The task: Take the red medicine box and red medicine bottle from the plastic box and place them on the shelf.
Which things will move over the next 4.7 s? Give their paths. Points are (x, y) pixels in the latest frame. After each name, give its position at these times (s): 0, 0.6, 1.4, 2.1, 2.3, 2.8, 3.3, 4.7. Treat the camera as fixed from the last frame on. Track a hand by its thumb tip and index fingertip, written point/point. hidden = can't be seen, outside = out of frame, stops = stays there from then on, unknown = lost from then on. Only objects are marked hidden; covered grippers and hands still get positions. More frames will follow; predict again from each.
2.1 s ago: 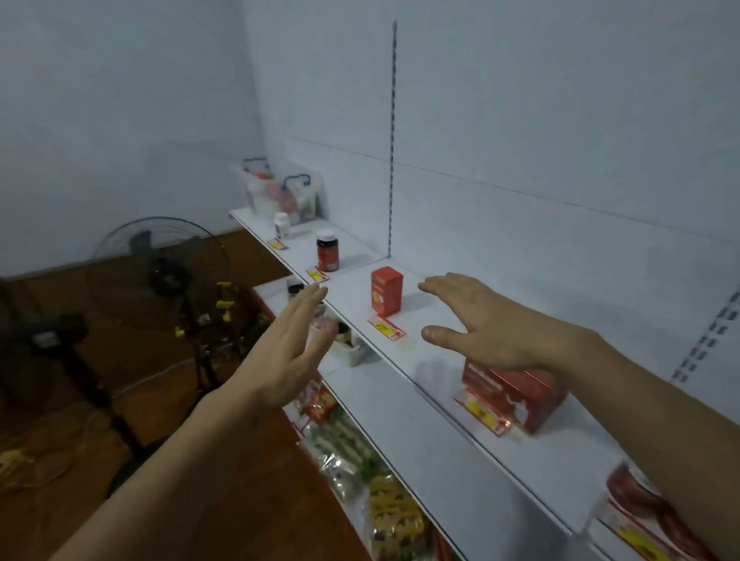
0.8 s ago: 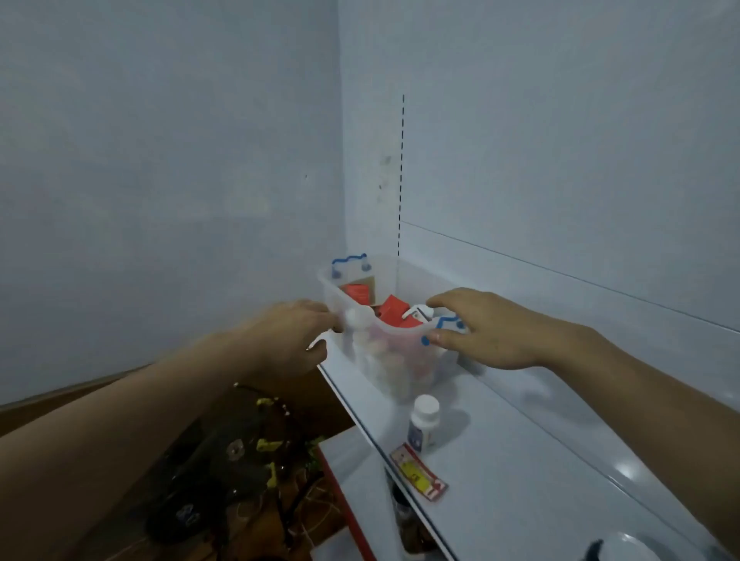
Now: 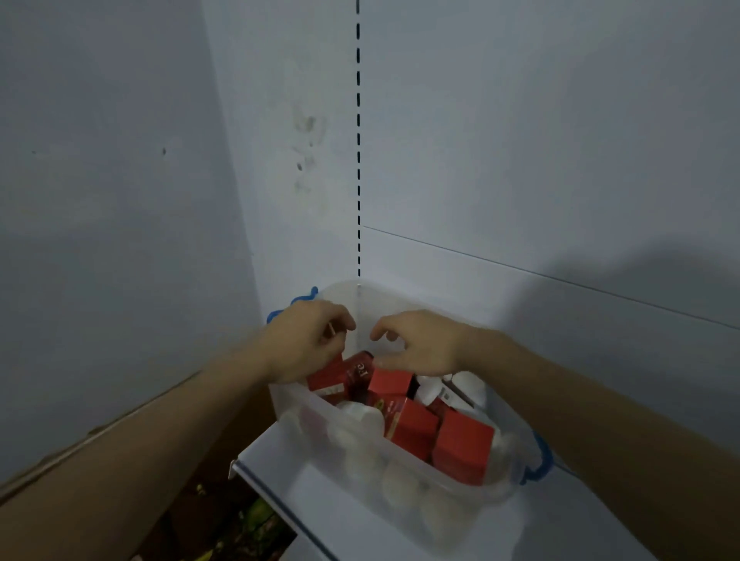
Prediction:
red medicine box with yellow cartoon: (391, 383) (374, 371) (364, 312) (348, 300) (342, 302) (341, 297) (401, 314) outside
dark Fe bottle with red label: (429, 390) (429, 390) (429, 390) (394, 327) (418, 304) (449, 306) (565, 318) hidden
left hand: (342, 332)/(355, 325) (344, 340)/(352, 330) (364, 298)/(368, 287) (343, 285)/(358, 285) (336, 282)/(353, 286) (340, 277)/(351, 281) (388, 295)/(405, 293) outside
right hand: (373, 363)/(372, 336) (371, 386)/(378, 353) (399, 325)/(408, 320) (400, 294)/(406, 296) (425, 262)/(420, 273) (449, 252)/(419, 275) (606, 259)/(537, 264) unknown

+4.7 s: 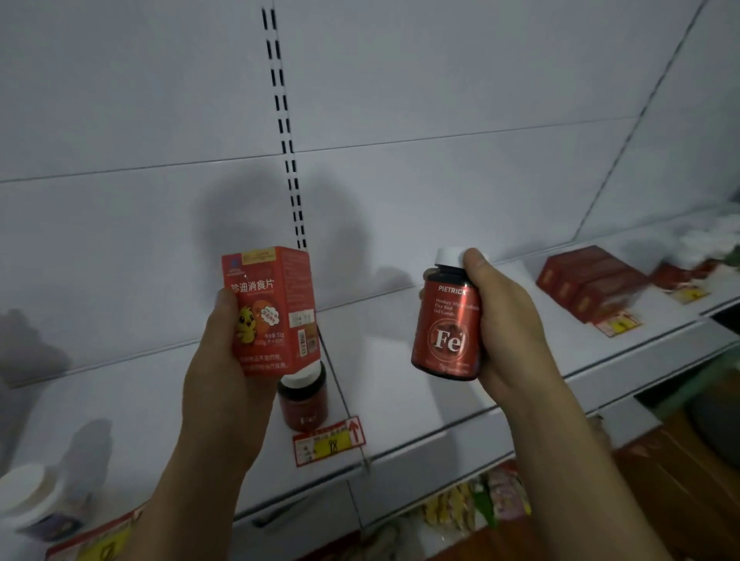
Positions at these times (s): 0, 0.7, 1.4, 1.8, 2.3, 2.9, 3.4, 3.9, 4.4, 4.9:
red medicine box with yellow cartoon: (271, 310) (232, 443) (240, 451) (240, 456) (245, 454) (471, 362) (570, 296) (549, 300) (525, 314) (522, 317)
dark Fe bottle with red label: (451, 317) (378, 358) (355, 374) stops
left hand: (231, 296)/(264, 282) (189, 429)/(221, 399) (197, 450)/(217, 422) (198, 455)/(215, 426) (208, 453)/(239, 439) (430, 355)/(421, 312) (471, 332)/(449, 298) (494, 348)/(448, 309) (485, 348)/(450, 311) (481, 349)/(449, 317)
right hand: (461, 250)/(438, 274) (356, 331)/(354, 316) (346, 372)/(338, 336) (345, 381)/(338, 339) (351, 349)/(349, 310) (478, 325)/(468, 305) (563, 274)/(544, 255) (529, 292)/(508, 264) (506, 318)/(483, 283) (505, 323)/(483, 290)

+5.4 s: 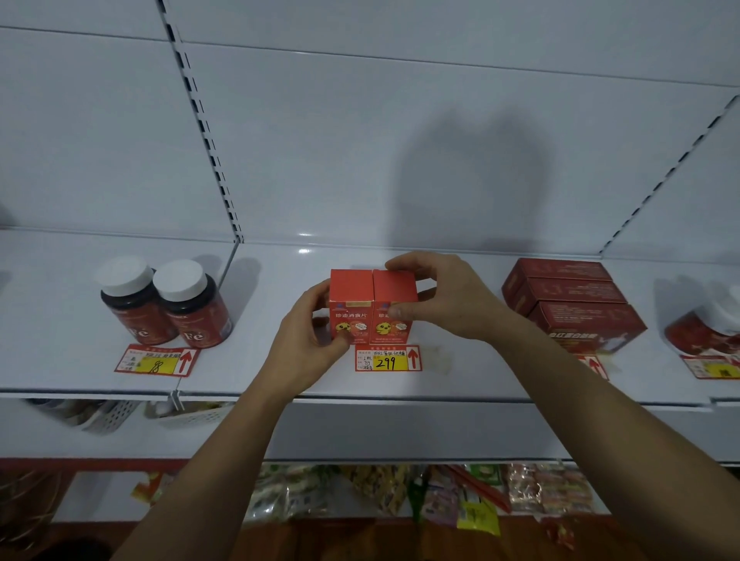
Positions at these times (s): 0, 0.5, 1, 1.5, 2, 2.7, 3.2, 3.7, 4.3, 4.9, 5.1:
left hand: (362, 329)/(342, 284) (206, 285)/(191, 220) outside outside outside outside outside outside outside outside outside
right hand: (388, 309)/(389, 264) (317, 236)/(320, 186) outside outside outside outside outside outside outside outside outside

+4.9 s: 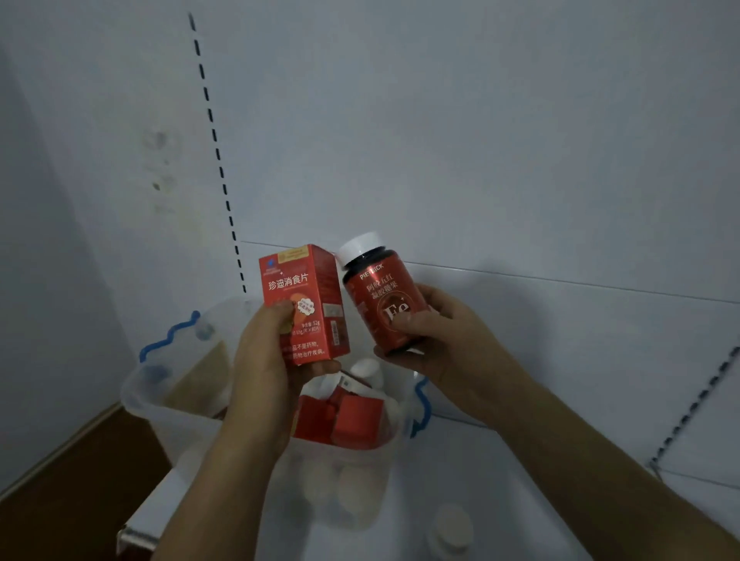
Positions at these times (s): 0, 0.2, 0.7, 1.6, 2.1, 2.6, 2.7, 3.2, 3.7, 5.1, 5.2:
red medicine box with yellow cartoon: (305, 305) (365, 318) (646, 423) outside outside outside outside outside outside outside outside
dark Fe bottle with red label: (383, 293) (451, 309) outside outside outside outside outside outside hidden outside outside
left hand: (289, 301)/(305, 300) (353, 313)/(368, 313) (634, 417)/(660, 411) outside outside outside outside outside outside outside outside
right hand: (391, 323)/(390, 293) (465, 356)/(451, 310) outside outside outside outside outside outside outside outside outside

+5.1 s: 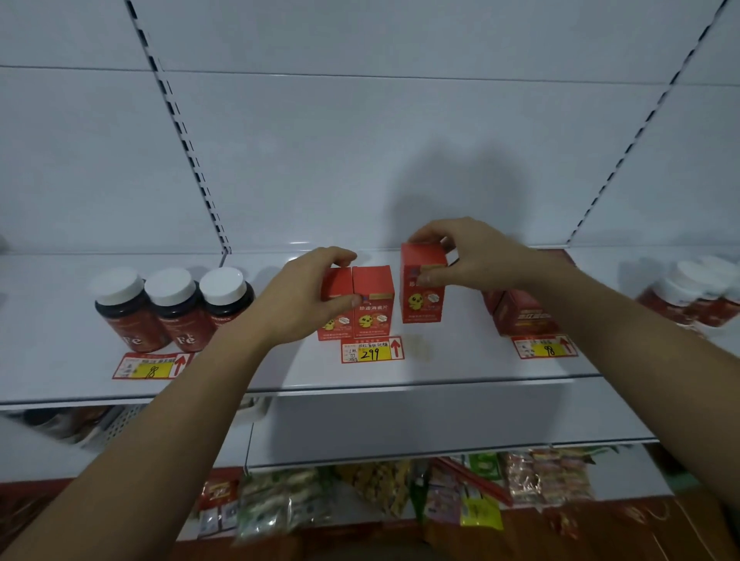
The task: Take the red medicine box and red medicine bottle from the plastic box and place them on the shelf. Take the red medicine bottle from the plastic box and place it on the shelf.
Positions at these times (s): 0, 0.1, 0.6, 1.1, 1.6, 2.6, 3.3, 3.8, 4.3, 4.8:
red medicine box with yellow cartoon: (423, 282) (419, 290) (412, 298) stops
left hand: (358, 296)/(352, 253) (360, 298)/(355, 254) (356, 297)/(356, 255) (342, 258)/(332, 218) outside outside outside outside outside outside
right hand: (418, 278)/(411, 243) (414, 287)/(406, 251) (408, 306)/(399, 266) (396, 265)/(396, 234) (188, 210)/(175, 155) outside outside outside outside outside

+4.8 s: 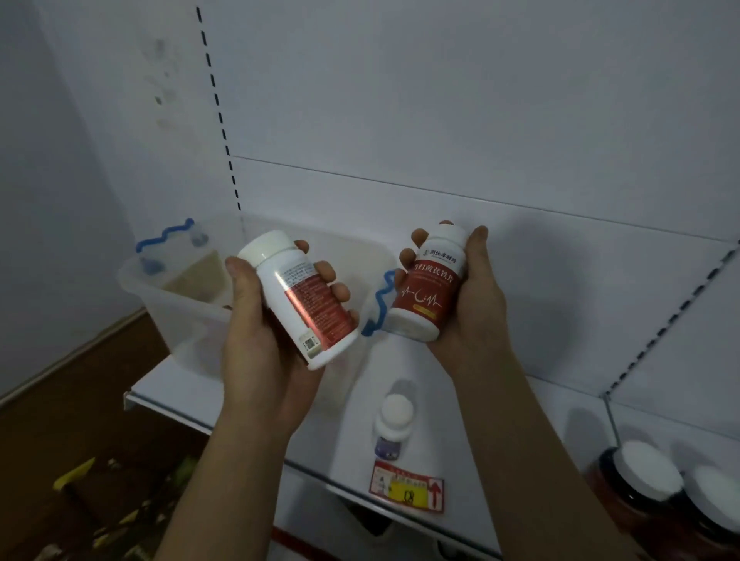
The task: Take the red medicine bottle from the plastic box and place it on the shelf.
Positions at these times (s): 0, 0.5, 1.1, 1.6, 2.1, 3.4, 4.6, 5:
white medicine bottle with red heartbeat label: (301, 300) (458, 397) outside hidden hidden hidden outside outside
white medicine bottle with red heartbeat label: (430, 283) (607, 385) outside hidden hidden hidden outside outside
left hand: (241, 255)/(310, 248) (423, 332)/(497, 343) outside unknown
right hand: (475, 230)/(430, 228) (648, 322)/(579, 313) outside unknown

